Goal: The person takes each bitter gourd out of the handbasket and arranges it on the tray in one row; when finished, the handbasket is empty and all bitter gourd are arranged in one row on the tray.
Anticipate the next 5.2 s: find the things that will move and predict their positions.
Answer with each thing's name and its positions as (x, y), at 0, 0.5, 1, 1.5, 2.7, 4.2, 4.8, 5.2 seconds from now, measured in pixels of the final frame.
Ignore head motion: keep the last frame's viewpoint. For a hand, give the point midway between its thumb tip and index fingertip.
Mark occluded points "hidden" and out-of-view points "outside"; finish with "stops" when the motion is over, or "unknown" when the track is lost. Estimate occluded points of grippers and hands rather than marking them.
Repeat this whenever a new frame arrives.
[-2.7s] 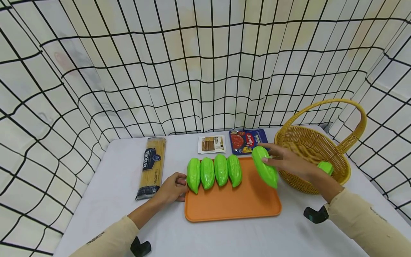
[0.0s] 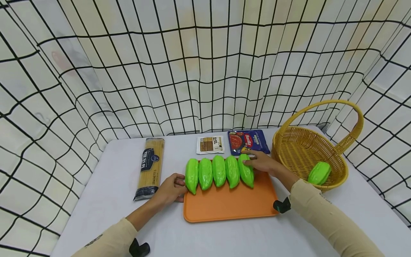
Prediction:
green bitter gourd: (319, 173) (319, 173) (319, 173) (319, 173) (319, 173) (319, 173) (313, 171) (311, 169)
right hand: (234, 157) (235, 157) (235, 157) (235, 157) (263, 162) (301, 154) (291, 149) (285, 147)

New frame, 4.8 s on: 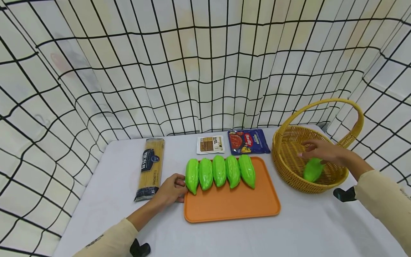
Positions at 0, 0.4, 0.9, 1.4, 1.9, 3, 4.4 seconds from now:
green bitter gourd: (313, 170) (311, 168) (313, 169) (308, 168) (308, 166) (309, 167) (306, 160)
right hand: (291, 148) (285, 146) (295, 147) (283, 146) (284, 151) (290, 164) (290, 148)

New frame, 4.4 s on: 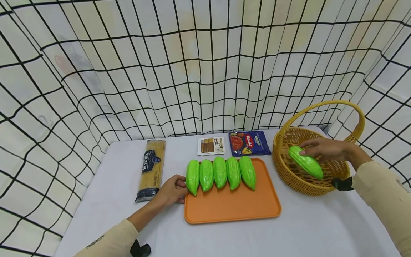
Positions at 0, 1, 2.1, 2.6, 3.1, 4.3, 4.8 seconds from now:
green bitter gourd: (306, 162) (308, 165) (274, 169) (263, 167) stops
right hand: (291, 150) (292, 152) (262, 158) (252, 155) (251, 155) (253, 157) (252, 159)

